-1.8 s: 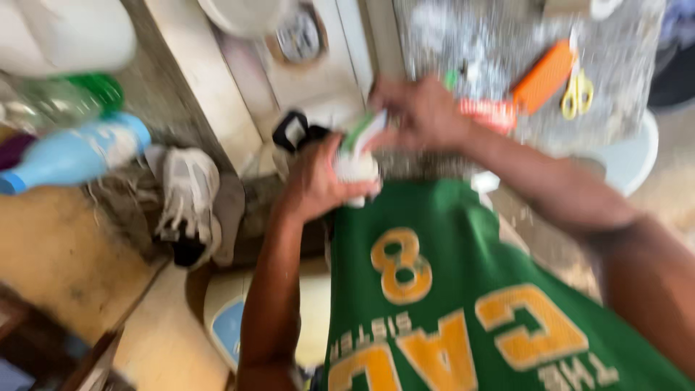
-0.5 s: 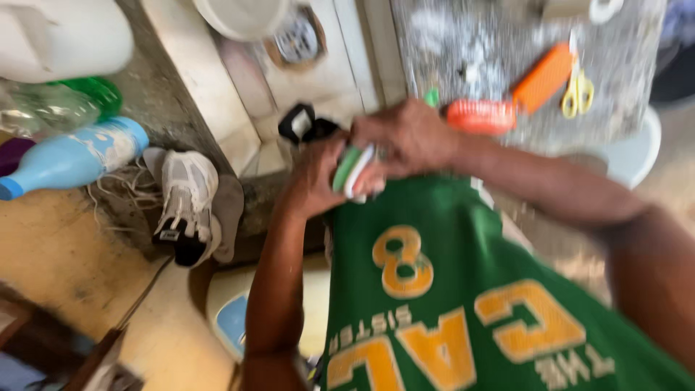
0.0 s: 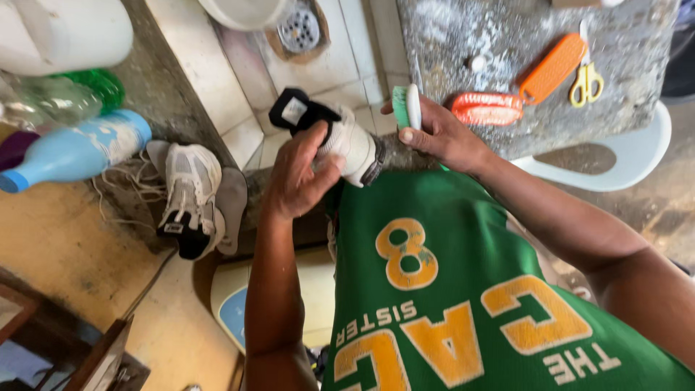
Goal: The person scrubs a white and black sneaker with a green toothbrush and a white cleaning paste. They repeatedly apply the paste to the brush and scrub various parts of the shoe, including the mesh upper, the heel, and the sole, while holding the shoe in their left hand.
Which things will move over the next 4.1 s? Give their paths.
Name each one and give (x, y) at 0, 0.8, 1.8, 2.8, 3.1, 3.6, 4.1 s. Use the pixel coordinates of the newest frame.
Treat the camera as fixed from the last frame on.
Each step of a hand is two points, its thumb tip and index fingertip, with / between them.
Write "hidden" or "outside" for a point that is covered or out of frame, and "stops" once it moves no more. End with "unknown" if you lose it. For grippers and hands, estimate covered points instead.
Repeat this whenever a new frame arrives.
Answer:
white and black sneaker: (337, 139) (320, 155) (258, 155) (256, 94) (264, 95) (263, 112) (255, 118)
green and white toothbrush: (410, 113) (350, 157) (277, 23) (282, 134) (290, 129) (347, 125) (311, 143)
left hand: (341, 159)/(333, 138) (344, 202)/(326, 156) (219, 219)/(236, 152) (176, 146)/(219, 93) (190, 151)/(227, 89) (198, 160)/(226, 100) (207, 179)/(224, 114)
right hand: (400, 135)/(386, 111) (343, 162)/(361, 145) (274, 7)/outside (304, 147)/(244, 130) (303, 141)/(253, 117) (353, 138)/(315, 108) (304, 156)/(267, 129)

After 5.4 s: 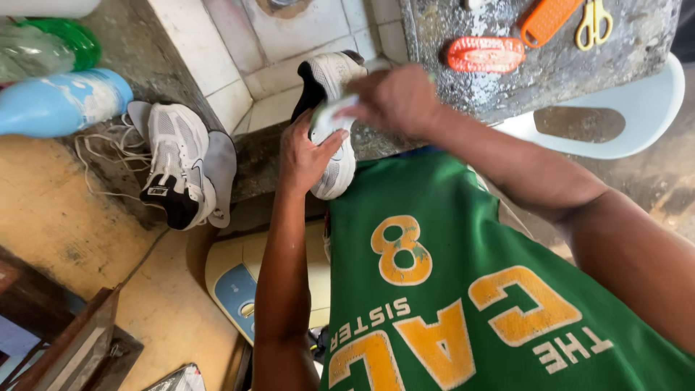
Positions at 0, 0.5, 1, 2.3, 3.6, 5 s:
white and black sneaker: (331, 128) (334, 130) (329, 122) (372, 88) (319, 121) (322, 137)
green and white toothbrush: (356, 105) (356, 108) (431, 100) (433, 121) (433, 121) hidden
left hand: (342, 137)/(333, 114) (348, 131)/(336, 93) (331, 125)/(322, 105) (373, 105)/(366, 72) (327, 145)/(308, 121) (322, 145)/(306, 125)
right hand: (340, 120)/(360, 97) (346, 111)/(358, 82) (425, 108)/(436, 95) (471, 47)/outside outside unknown

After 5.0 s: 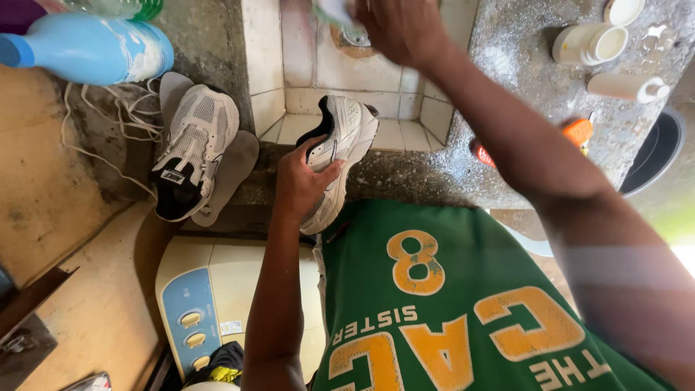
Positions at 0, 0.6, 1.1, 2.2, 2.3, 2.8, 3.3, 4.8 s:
white and black sneaker: (340, 154) (344, 162) (336, 153) (349, 172) (354, 170) (360, 159) (354, 150) (320, 162)
green and white toothbrush: hidden (372, 113) (382, 123) (382, 148) (398, 111) (409, 110) (400, 127) (406, 130)
left hand: (339, 162)/(327, 138) (326, 163)/(340, 129) (286, 121)/(316, 111) (362, 176)/(359, 131) (363, 178)/(358, 132) (362, 179)/(364, 134) (353, 182)/(362, 145) (340, 180)/(343, 150)

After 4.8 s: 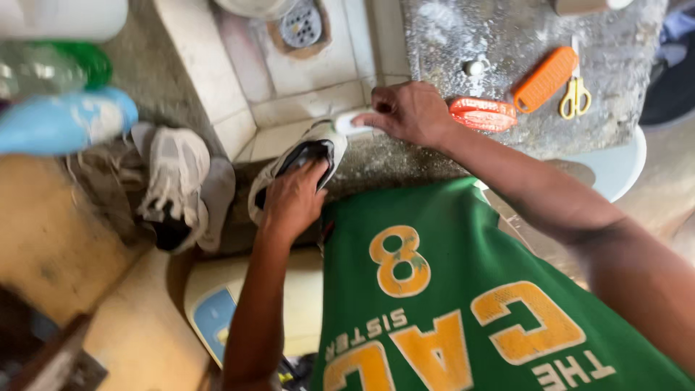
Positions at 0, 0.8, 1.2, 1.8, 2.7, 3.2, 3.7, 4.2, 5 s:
white and black sneaker: (302, 165) (327, 151) (327, 157) (328, 148) (327, 145) (323, 131) (318, 127) (314, 121) (297, 131)
green and white toothbrush: (367, 119) (377, 80) (383, 91) (403, 98) (399, 102) (353, 152) (353, 139) (352, 147) hidden
left hand: (326, 178)/(321, 149) (356, 199)/(324, 152) (356, 197)/(326, 152) (326, 132)/(322, 155) (350, 197)/(325, 133) (371, 190)/(361, 143) (365, 180)/(345, 137) (358, 175)/(336, 123) (326, 177)/(300, 135)
right hand: (355, 114)/(383, 105) (360, 110)/(381, 83) (378, 101)/(411, 76) (407, 96)/(412, 119) (396, 105)/(401, 104) (353, 167)/(358, 131) (354, 154)/(368, 126) (355, 161)/(365, 133) unknown

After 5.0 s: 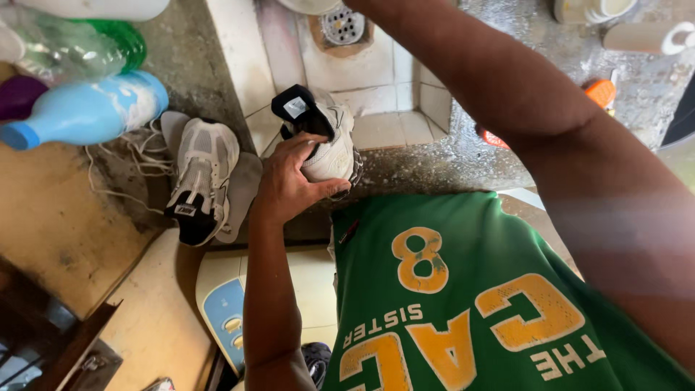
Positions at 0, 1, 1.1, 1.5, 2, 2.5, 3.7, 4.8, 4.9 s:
white and black sneaker: (324, 139) (311, 130) (318, 141) (310, 145) (321, 151) (324, 148) (303, 139) (419, 97) (435, 98)
green and white toothbrush: hidden (325, 198) (331, 177) (337, 150) (309, 163) (349, 123) (448, 185) (462, 192) (462, 192)
small white squeeze bottle: (646, 38) (646, 38) (646, 38) (646, 38) (646, 38) (646, 38) hidden outside outside
left hand: (348, 189)/(325, 143) (283, 166)/(307, 146) (289, 170)/(303, 153) (310, 183)/(301, 173) (340, 194)/(324, 171) (339, 202)/(319, 186) (237, 164)/(277, 130) (325, 119)/(391, 88) (335, 115)/(405, 88)

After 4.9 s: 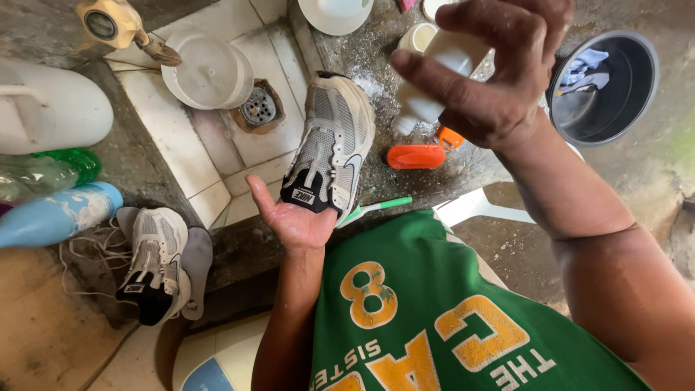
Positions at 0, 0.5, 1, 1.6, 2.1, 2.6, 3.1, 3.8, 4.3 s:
white and black sneaker: (331, 144) (350, 138) (362, 115) (334, 151) (250, 230) (270, 235) (266, 211) (257, 209) (257, 218)
green and white toothbrush: (374, 207) (374, 207) (374, 207) (374, 207) (374, 207) (351, 223) (305, 225) (226, 228) (237, 208)
small white squeeze bottle: (437, 78) (456, 78) (416, 149) (436, 65) (445, 67) (381, 89) stops
left hand: (250, 176)/(310, 143) (258, 163)/(332, 131) (275, 148)/(352, 119) (254, 180)/(320, 145) (192, 270)/(230, 234) (227, 261)/(255, 233) (225, 248)/(259, 205) (213, 246)/(243, 203) (201, 246)/(244, 203)
right hand: (418, 73)/(403, 61) (446, 60)/(414, 66) (381, 146)/(364, 175) (421, 72)/(454, 25) (450, 82)/(480, 56) (376, 216)/(372, 205) (230, 74)/(199, 60) (290, 211)/(239, 213) (303, 213)/(258, 206)

